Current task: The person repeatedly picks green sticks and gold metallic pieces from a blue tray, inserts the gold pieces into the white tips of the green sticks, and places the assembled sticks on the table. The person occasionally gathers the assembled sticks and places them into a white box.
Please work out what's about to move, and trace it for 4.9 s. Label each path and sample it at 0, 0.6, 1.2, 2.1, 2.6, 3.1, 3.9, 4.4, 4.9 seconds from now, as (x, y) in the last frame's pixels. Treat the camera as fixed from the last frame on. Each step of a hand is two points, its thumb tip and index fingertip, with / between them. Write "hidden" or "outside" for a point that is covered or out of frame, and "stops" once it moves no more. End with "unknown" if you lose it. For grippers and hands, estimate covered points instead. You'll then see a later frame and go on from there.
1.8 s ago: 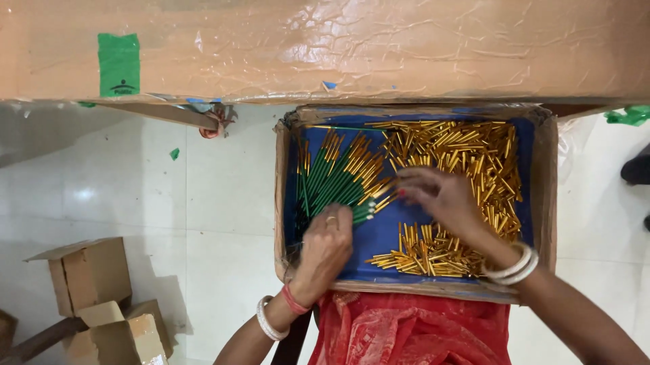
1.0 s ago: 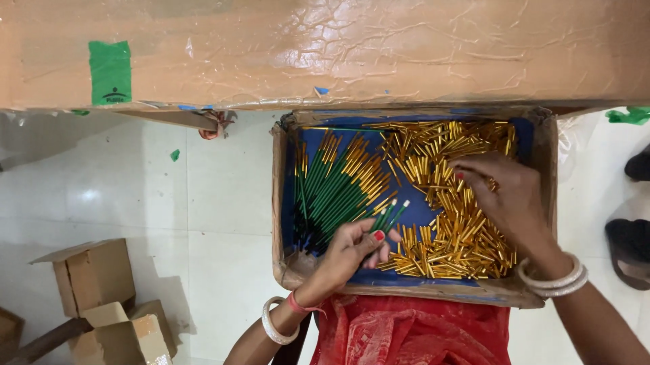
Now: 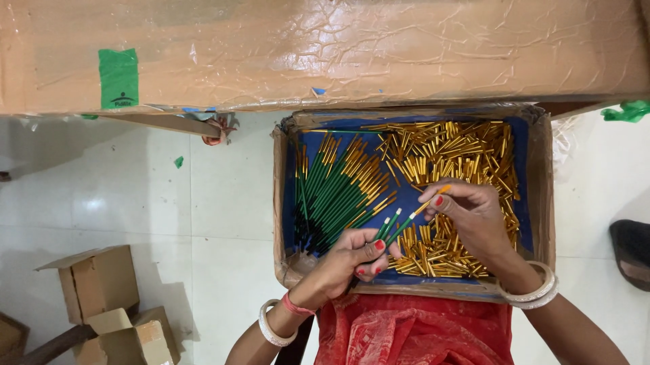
small bunch of green sticks: (390, 231) (361, 214) (379, 214) (386, 237) (337, 208) (337, 205) (389, 244) (365, 222) hidden
gold metal tip: (428, 204) (394, 191) hidden hidden hidden hidden hidden hidden hidden
gold metal tip: hidden hidden hidden (417, 215) (385, 217) (396, 236) hidden hidden hidden
gold metal tip: hidden hidden hidden hidden hidden hidden (427, 214) (390, 210) hidden
left hand: (384, 241)/(394, 254) (346, 225)/(353, 221) (377, 223)/(394, 231) (391, 243)/(392, 256) (336, 208)/(330, 198) (332, 213)/(349, 203) (386, 244)/(402, 254) (366, 232)/(369, 223) (316, 216)/(311, 209)
right hand: (434, 200)/(425, 197) (416, 190)/(409, 180) (440, 189)/(432, 172) (426, 207)/(421, 204) (432, 208)/(444, 201) (441, 212)/(441, 203) (436, 206)/(427, 205) (401, 206)/(394, 201) (371, 229)/(354, 222)

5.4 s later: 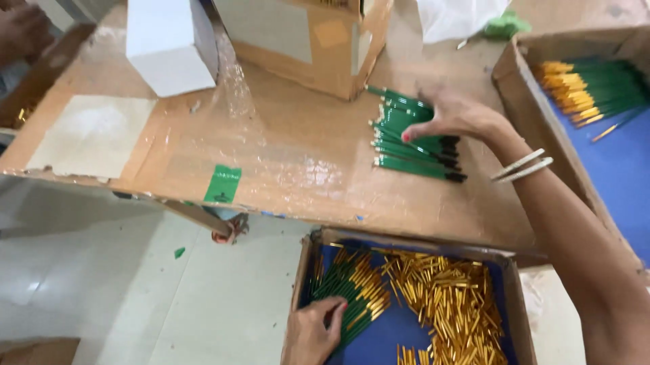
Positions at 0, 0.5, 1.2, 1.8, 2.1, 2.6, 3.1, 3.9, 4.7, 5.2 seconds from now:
large bundle of green sticks: (414, 142) (410, 135) (407, 122) (513, 64) (443, 99) (441, 120) (429, 123) (417, 133) (158, 11) (178, 31)
white box: (171, 43) (171, 43) (171, 43) (171, 43) (171, 43) (171, 43) (171, 43) (139, 54) (54, 26) (59, 23)
left hand: (340, 305)/(340, 298) (341, 308)/(341, 304) (346, 312)/(347, 306) (346, 309)/(347, 303) (371, 295)/(371, 281) (437, 119)/(437, 108) (444, 152)/(436, 122) (232, 84)/(190, 59) (100, 83)/(105, 102) (105, 82)/(107, 100)
right hand: (406, 142)/(423, 80) (408, 162)/(409, 107) (412, 137)/(417, 115) (476, 75)/(484, 65) (424, 118)/(425, 118) (472, 128)/(474, 111) (401, 123)/(398, 80) (400, 104)/(396, 116) outside outside/(144, 7)

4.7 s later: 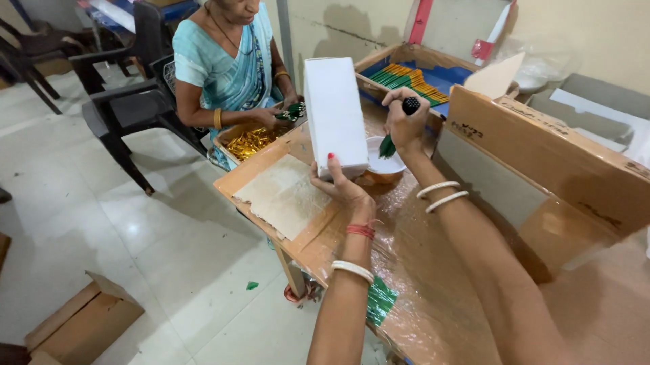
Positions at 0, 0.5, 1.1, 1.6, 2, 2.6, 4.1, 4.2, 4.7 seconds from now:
large bundle of green sticks: (399, 127) (394, 136) (399, 127) (393, 141) (398, 128) (335, 124) outside outside outside
white box: (335, 117) (338, 115) (334, 120) (339, 120) (338, 121) (404, 149) hidden hidden hidden
left hand: (332, 157)/(316, 163) (334, 158)/(318, 162) (334, 160)/(314, 165) (334, 160)/(316, 165) (334, 159)/(316, 164) (440, 172)/(391, 136) outside outside outside
right hand: (395, 97)/(388, 107) (392, 110)/(383, 114) (396, 96)/(388, 104) (392, 113)/(384, 116) (392, 100)/(386, 106) (327, 83)/(334, 83) outside outside outside

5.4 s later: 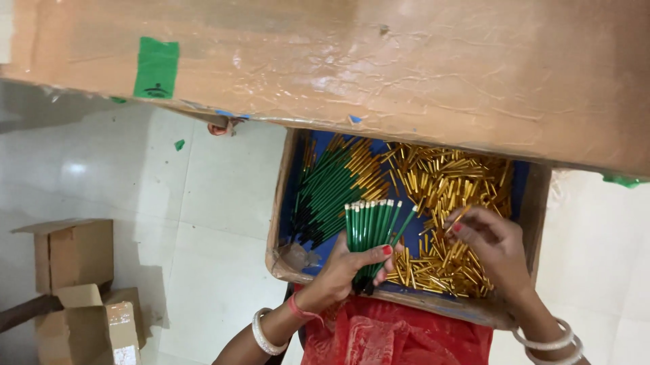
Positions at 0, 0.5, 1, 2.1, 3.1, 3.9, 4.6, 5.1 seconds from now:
large bundle of green sticks: (369, 243) (377, 253) (369, 258) (353, 244) (354, 238) (327, 214) (361, 247) (367, 260)
gold metal tip: (456, 220) (462, 222) (425, 218) hidden hidden hidden hidden hidden
gold metal tip: hidden hidden hidden hidden hidden hidden (445, 220) (421, 217)
left hand: (386, 247)/(382, 235) (397, 265)/(404, 269) (372, 254)/(382, 245) (375, 252)/(380, 247) (377, 249)/(382, 247) (351, 216)/(357, 217) (384, 251)/(382, 261) (380, 257)/(383, 245)
right hand: (455, 229)/(448, 221) (473, 222)/(465, 212) (434, 210)/(427, 209) (457, 208)/(449, 202) (438, 213)/(435, 209) (430, 249)/(413, 235) (448, 220)/(438, 218) (426, 213)/(417, 212)

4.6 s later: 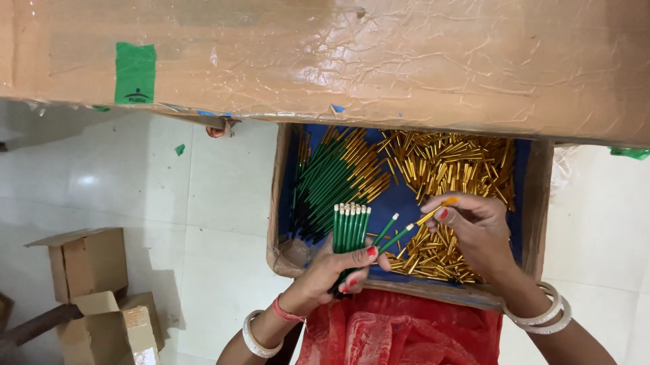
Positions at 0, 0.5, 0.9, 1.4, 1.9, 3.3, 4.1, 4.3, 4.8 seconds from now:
large bundle of green sticks: (349, 243) (357, 256) (330, 223) (350, 232) (344, 233) (361, 252) (354, 231) (353, 238) (354, 239)
gold metal tip: (434, 212) (410, 210) hidden hidden hidden hidden hidden hidden hidden
gold metal tip: hidden hidden hidden hidden (433, 202) (414, 205) hidden hidden hidden
left hand: (372, 247)/(372, 256) (370, 252)/(373, 240) (329, 229)/(336, 196) (372, 230)/(382, 229) (367, 235)/(369, 242) (374, 245)/(378, 240) (371, 243)/(380, 235) (376, 250)/(386, 246) (374, 249)/(378, 244)
right hand: (437, 211)/(427, 209) (415, 205)/(406, 205) (408, 209)/(397, 187) (421, 197)/(419, 186) (440, 203)/(430, 187) (417, 204)/(409, 205) (424, 210)/(420, 201) (427, 199)/(419, 194) (436, 193)/(427, 190)

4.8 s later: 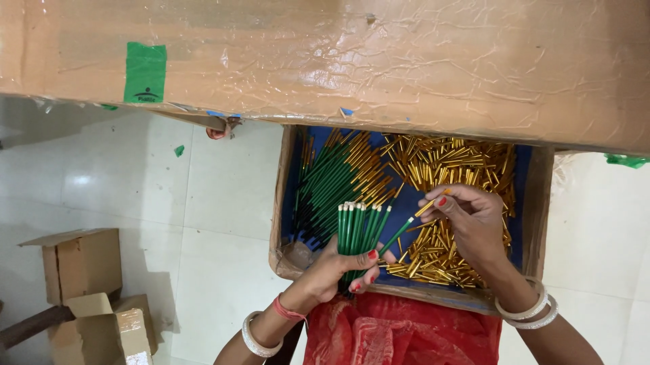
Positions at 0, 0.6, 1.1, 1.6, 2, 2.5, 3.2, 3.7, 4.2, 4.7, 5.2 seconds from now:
large bundle of green sticks: (356, 241) (356, 236) (355, 239) (372, 253) (342, 232) (345, 237) (356, 241) (353, 238) (358, 236) stops
gold metal tip: (431, 205) (427, 208) (424, 216) (415, 209) hidden hidden hidden hidden hidden hidden hidden
gold metal tip: hidden hidden hidden hidden hidden hidden (437, 219) (390, 191) hidden hidden hidden
gold metal tip: hidden hidden hidden hidden hidden hidden hidden hidden (426, 219) (441, 210) (432, 216)
left hand: (377, 251)/(380, 247) (374, 247)/(379, 251) (375, 250)/(378, 251) (364, 255)/(372, 235) (327, 242)/(334, 210) (369, 237)/(372, 243) (379, 250)/(387, 273) (355, 231)/(353, 224) (378, 249)/(386, 242) (382, 253)/(387, 252) (382, 254)/(390, 261)
right hand: (439, 197)/(430, 194) (436, 203)/(432, 200) (433, 205)/(426, 203) (421, 206)/(414, 205) (424, 236)/(408, 221) (453, 239)/(431, 216) (449, 217)/(440, 209) (403, 222)/(401, 203) (431, 229)/(434, 222) (450, 205)/(441, 201) (442, 209)/(438, 206)

